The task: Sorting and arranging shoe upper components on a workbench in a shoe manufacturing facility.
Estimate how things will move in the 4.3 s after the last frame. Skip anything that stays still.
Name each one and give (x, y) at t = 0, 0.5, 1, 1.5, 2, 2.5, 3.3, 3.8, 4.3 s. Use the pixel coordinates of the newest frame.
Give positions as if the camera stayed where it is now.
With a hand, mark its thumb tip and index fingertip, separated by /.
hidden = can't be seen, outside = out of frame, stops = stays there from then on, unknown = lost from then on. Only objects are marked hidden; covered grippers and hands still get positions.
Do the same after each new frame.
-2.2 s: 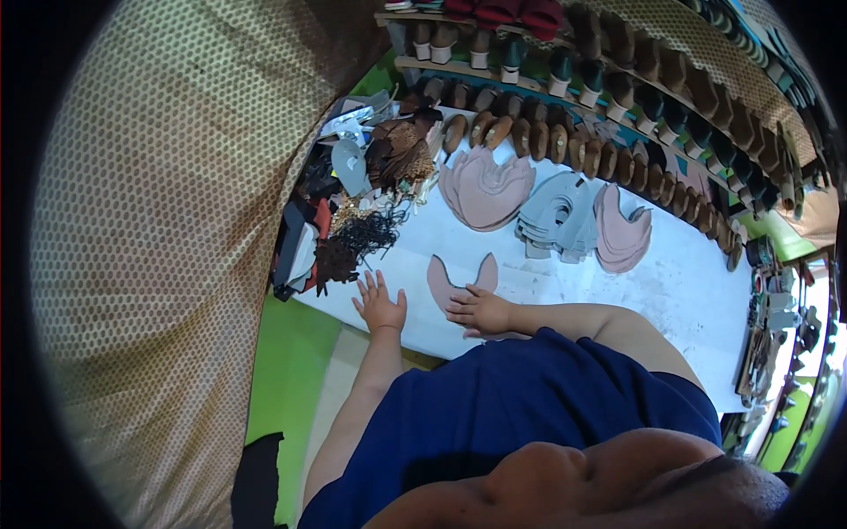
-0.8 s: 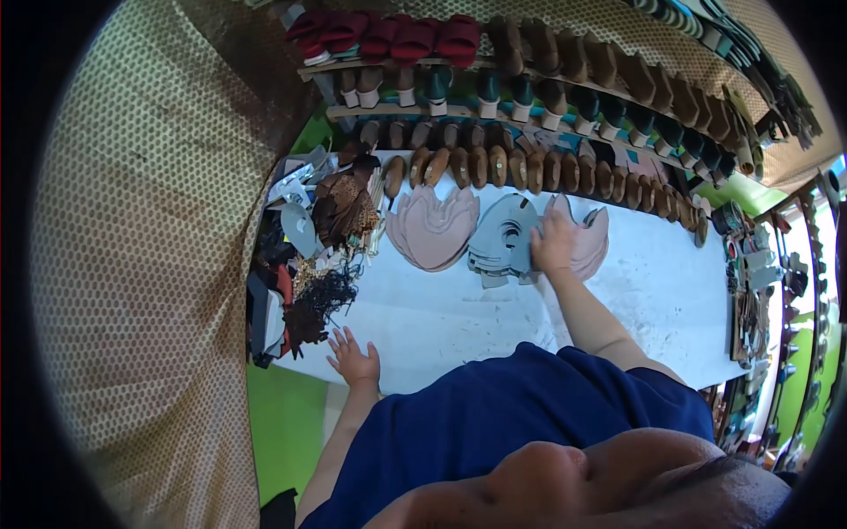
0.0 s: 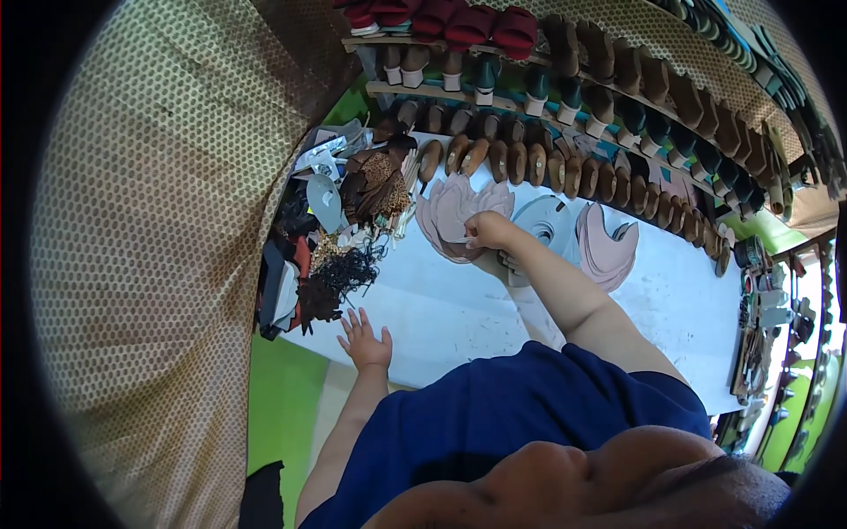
pink U-shaped shoe upper: (459, 227) (460, 226) (463, 218) (463, 222) (466, 220) (515, 134) (471, 337) (487, 347) (487, 347)
right hand: (470, 248)/(473, 240) (477, 252)/(475, 246) (472, 217)/(474, 212) (475, 226)/(479, 218) (469, 234)/(472, 229) (540, 138)/(542, 141) (493, 342)/(484, 341) (519, 345)/(510, 339) (529, 332)/(527, 322)

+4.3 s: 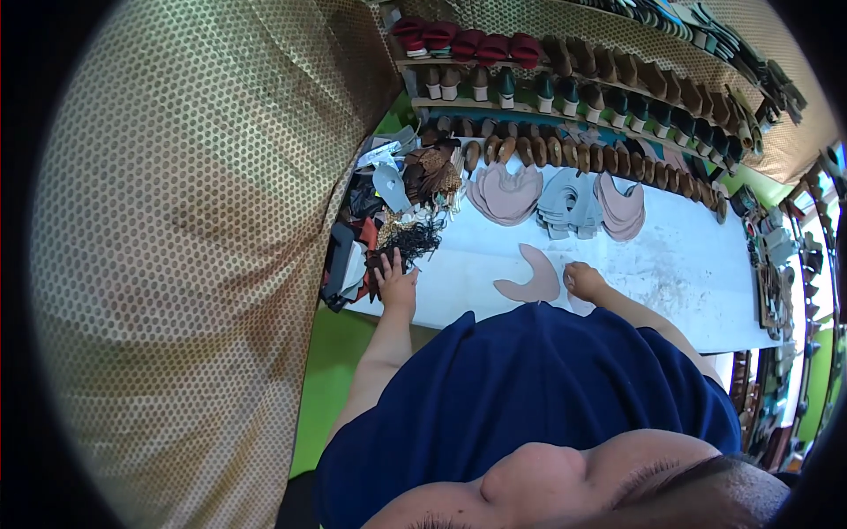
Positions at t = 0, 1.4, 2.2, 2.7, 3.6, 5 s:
thin black trim strip: hidden (459, 233) (531, 259) (588, 262) (549, 279) (535, 283)
left hand: (413, 280)/(415, 268) (456, 203)/(455, 198) (523, 241)/(531, 234) (491, 264)/(481, 240) unknown
right hand: (570, 283)/(566, 277) (528, 234)/(529, 222) (539, 245)/(543, 241) (610, 244)/(611, 243) (500, 289)/(503, 288) (572, 287)/(571, 283)

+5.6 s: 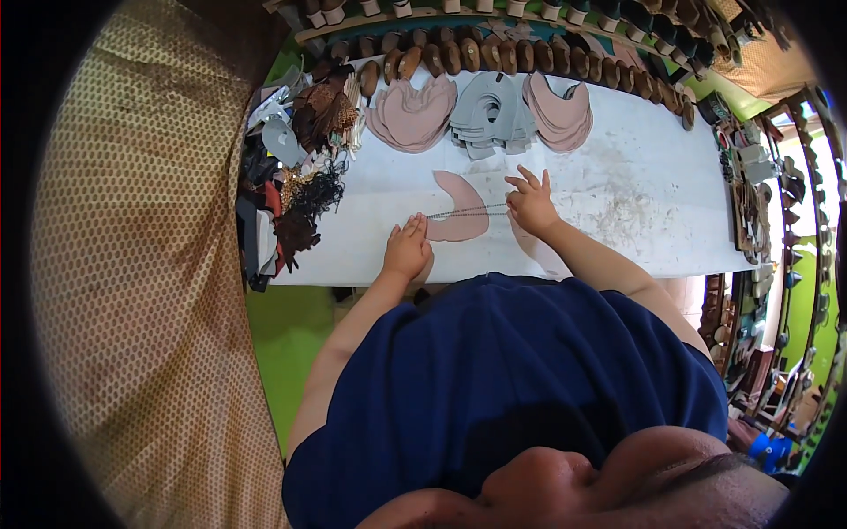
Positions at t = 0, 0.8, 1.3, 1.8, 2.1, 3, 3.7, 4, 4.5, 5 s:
pink U-shaped shoe upper: (467, 217) (467, 217) (467, 217) (467, 217) (467, 217) (467, 217) (467, 217) (467, 217) (447, 229) (446, 229)
thin black trim strip: (466, 210) (466, 226) (454, 224) (448, 223) (446, 221) (444, 242) (441, 238) (442, 238) (444, 234) (445, 219)
left hand: (424, 242)/(422, 217) (431, 241)/(426, 216) (416, 244)/(417, 219) (422, 232)/(427, 226) (419, 230)/(429, 223) (411, 246)/(416, 213) (406, 237)/(399, 204) (422, 248)/(417, 213) (434, 254)/(427, 218) (441, 251)/(427, 216)
right hand: (511, 206)/(512, 204) (509, 235)/(507, 230) (503, 237)/(502, 231) (473, 241)/(473, 239) (465, 237)/(464, 232) (492, 251)/(493, 244) (485, 253)/(484, 247) (486, 250)/(485, 248) (490, 242)/(490, 239) (492, 208)/(494, 206)

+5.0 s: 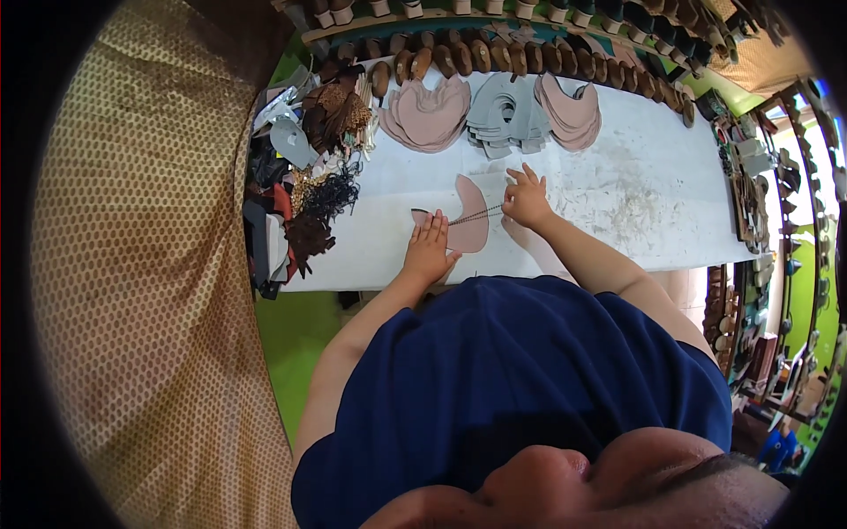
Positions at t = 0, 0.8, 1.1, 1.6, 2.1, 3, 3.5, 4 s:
pink U-shaped shoe upper: (468, 229) (473, 229) (474, 230) (470, 231) (453, 239) (455, 248) stops
left hand: (458, 252)/(443, 217) (455, 251)/(441, 216) (450, 249)/(435, 216) (460, 250)/(456, 217) (415, 229)/(403, 212) (447, 266)/(445, 229) (449, 268)/(445, 231) (455, 269)/(452, 226)
right hand: (508, 207)/(510, 205) (506, 205)/(506, 202) (500, 207)/(504, 200) (485, 245)/(483, 237) (470, 256)/(469, 251) (490, 235)/(488, 229) (494, 219)/(493, 214) (495, 220)/(494, 216)

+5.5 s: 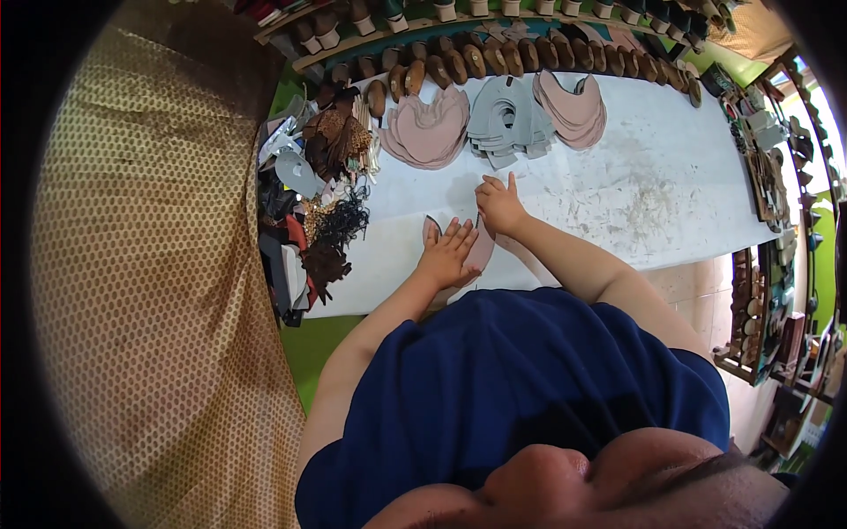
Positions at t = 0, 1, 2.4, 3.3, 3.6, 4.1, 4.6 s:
pink U-shaped shoe upper: (470, 257) (467, 264) (456, 268) stops
thin black trim strip: (475, 225) (479, 222) (454, 243) hidden hidden (454, 235) (450, 233)
left hand: (477, 269)/(474, 231) (481, 249)/(477, 218) (420, 273)/(404, 243) stops
right hand: (484, 211)/(480, 201) (488, 212)/(489, 203) (475, 276)/(465, 240) (447, 257)/(449, 221) (439, 248)/(442, 211) (475, 277)/(470, 237) (472, 271)/(458, 233)

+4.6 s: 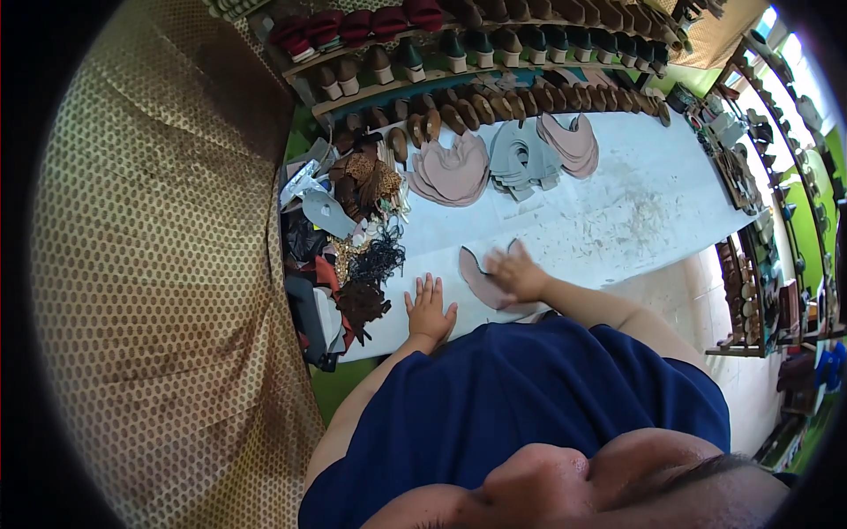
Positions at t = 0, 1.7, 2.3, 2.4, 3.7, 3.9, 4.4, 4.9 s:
pink U-shaped shoe upper: (491, 291) (569, 146) stops
pink U-shaped shoe upper: (451, 180) (451, 180) (451, 180) (448, 179) (442, 117) (440, 202) (494, 274) (497, 266)
left hand: (454, 306)/(437, 279) (439, 300)/(423, 277) (441, 301)/(426, 277) (441, 301)/(426, 277) (443, 299)/(427, 275) (443, 299)/(426, 275) (437, 292)/(421, 272) (441, 296)/(427, 276)
right hand: (503, 299)/(487, 265) (561, 159)/(559, 148) (456, 210)/(447, 202) (456, 209)/(449, 202) (449, 121)/(435, 113) (467, 207)/(451, 206) (524, 279)/(508, 280) (530, 296)/(508, 272)

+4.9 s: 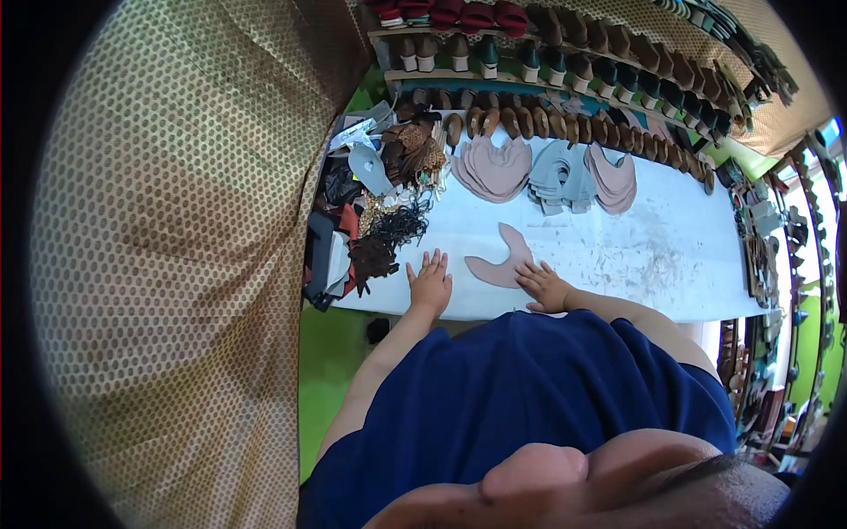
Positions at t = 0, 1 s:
left hand: (449, 277)/(443, 255) (419, 240)/(417, 239)

